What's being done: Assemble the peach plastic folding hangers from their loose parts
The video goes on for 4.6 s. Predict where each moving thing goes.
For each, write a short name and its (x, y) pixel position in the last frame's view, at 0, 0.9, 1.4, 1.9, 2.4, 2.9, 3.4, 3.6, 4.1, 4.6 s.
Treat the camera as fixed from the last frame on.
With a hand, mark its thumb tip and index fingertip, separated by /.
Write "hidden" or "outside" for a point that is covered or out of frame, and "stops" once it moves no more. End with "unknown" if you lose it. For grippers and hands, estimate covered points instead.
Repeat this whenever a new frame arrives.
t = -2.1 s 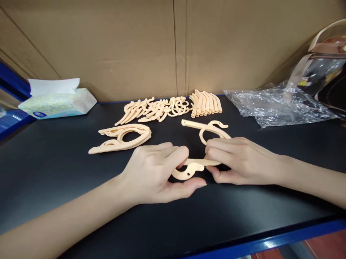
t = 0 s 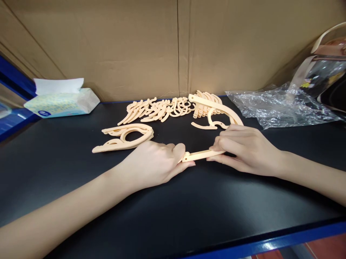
peach folding hanger body: (217, 129) (218, 132) (213, 147) (213, 147) stops
left hand: (192, 162)/(171, 162) (193, 162)/(172, 161) (196, 167)/(174, 166) (196, 167)/(174, 167) (192, 166)/(174, 168) stops
right hand: (211, 156)/(218, 156) (209, 159)/(217, 158) (210, 168)/(217, 165) (209, 167)/(209, 163) (209, 169)/(204, 162) (209, 170)/(200, 161) stops

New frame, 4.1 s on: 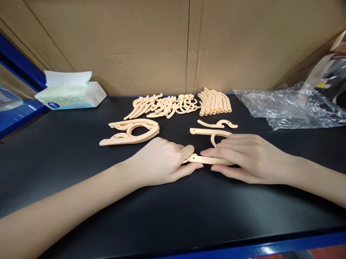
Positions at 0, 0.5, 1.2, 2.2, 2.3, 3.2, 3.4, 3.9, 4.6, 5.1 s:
peach folding hanger body: (217, 145) (217, 145) (218, 145) (213, 137) (213, 137) (210, 143) stops
right hand: (216, 168)/(205, 156) (215, 168)/(205, 158) (215, 167)/(205, 155) (220, 152)/(202, 150) (220, 152)/(199, 148) (222, 151)/(198, 152) (220, 154)/(200, 153) (221, 154)/(199, 152) (219, 158)/(200, 151) (219, 157)/(201, 152)

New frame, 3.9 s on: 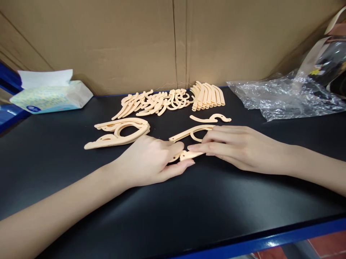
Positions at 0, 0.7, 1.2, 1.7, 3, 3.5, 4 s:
right hand: (213, 150)/(190, 150) (211, 154)/(190, 149) (210, 154)/(192, 150) (210, 154)/(192, 151) (207, 154)/(202, 150) (206, 154)/(200, 152) (206, 155)/(200, 154)

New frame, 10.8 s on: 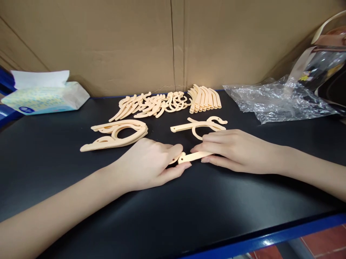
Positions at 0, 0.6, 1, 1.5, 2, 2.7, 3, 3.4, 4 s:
peach folding hanger body: (201, 139) (201, 139) (201, 138) (201, 139) (201, 139) (203, 135) (207, 131) (204, 135) (206, 139)
peach plastic hanger hook: (174, 160) (174, 159) (175, 159) (176, 159) (175, 160) (172, 153) (176, 152) (180, 151) (180, 155)
left hand: (185, 163)/(168, 166) (185, 162)/(169, 166) (186, 160)/(169, 165) (186, 162)/(169, 166) (186, 162)/(169, 165) (184, 155)/(168, 158) (184, 156)/(168, 159) (186, 156)/(168, 161) (188, 159)/(169, 162)

